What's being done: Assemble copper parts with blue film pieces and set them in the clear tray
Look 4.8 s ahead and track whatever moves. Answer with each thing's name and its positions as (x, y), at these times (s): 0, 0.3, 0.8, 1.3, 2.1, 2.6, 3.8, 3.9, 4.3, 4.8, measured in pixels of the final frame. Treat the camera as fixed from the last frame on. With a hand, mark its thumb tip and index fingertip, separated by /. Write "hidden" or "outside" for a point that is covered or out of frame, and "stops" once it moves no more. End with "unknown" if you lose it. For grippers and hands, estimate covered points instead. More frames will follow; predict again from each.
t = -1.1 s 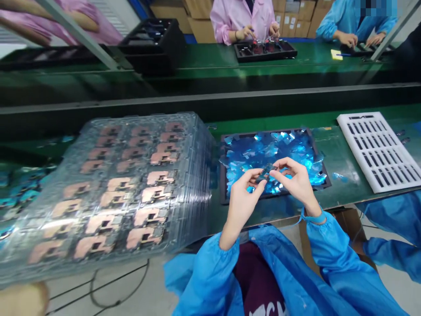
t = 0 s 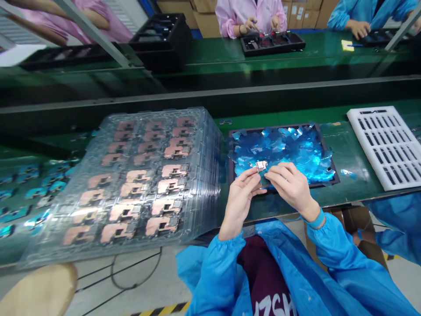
copper part: (261, 168) (258, 170) (254, 166) (174, 187) hidden hidden (173, 206) stops
copper part: (226, 122) (226, 122) (226, 122) (226, 122) (226, 122) (248, 113) (255, 186) (254, 185) (256, 190) (241, 185)
left hand: (261, 175)/(257, 170) (259, 174)/(256, 169) (252, 168)/(248, 165) (166, 180)/(163, 182) (195, 116)/(201, 117) (257, 121)/(253, 117) (255, 191)/(255, 187) (256, 189)/(253, 183) (256, 191)/(255, 183) (241, 185)/(241, 178)
right hand: (271, 178)/(261, 178) (272, 186)/(261, 188) (285, 190)/(277, 191) (307, 150)/(306, 148) (305, 149)/(308, 143) (303, 162)/(294, 163) (262, 176)/(256, 184) (265, 176)/(256, 176) (260, 181)/(254, 181) (264, 201)/(253, 206)

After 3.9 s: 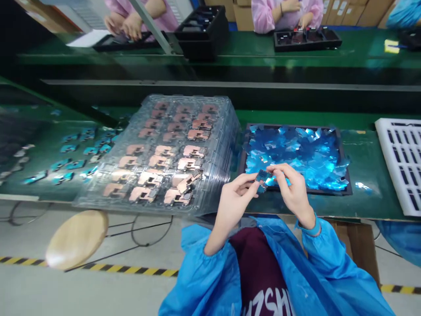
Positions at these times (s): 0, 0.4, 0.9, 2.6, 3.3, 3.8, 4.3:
copper part: (263, 178) (264, 183) (251, 176) hidden hidden hidden hidden
copper part: hidden hidden hidden hidden (292, 143) (273, 162) (268, 158)
left hand: (263, 183)/(261, 177) (263, 185)/(264, 178) (250, 177)/(251, 171) unknown
right hand: (275, 172)/(266, 171) (269, 176)/(263, 176) (269, 197)/(258, 199) (279, 177)/(271, 169) (294, 146)/(297, 140) (283, 159)/(276, 154) (282, 173)/(270, 172)

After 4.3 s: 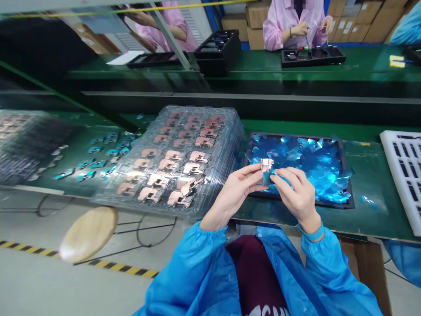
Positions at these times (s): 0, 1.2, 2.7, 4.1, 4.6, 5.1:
copper part: (266, 167) (183, 123) hidden hidden hidden hidden
copper part: hidden hidden (278, 164) (251, 177) (247, 175) (243, 177)
left hand: (267, 173)/(266, 166) (182, 125)/(188, 126) (283, 170)/(282, 167) (251, 182)/(254, 177) (248, 178)/(250, 175) (248, 176)/(244, 177)
right hand: (279, 181)/(267, 180) (317, 162)/(316, 158) unknown

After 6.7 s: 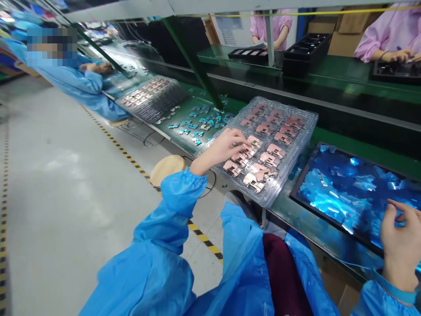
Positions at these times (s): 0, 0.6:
left hand: (247, 146)/(250, 148) (264, 173)/(268, 170)
right hand: (389, 210)/(389, 201) (383, 206)/(380, 201)

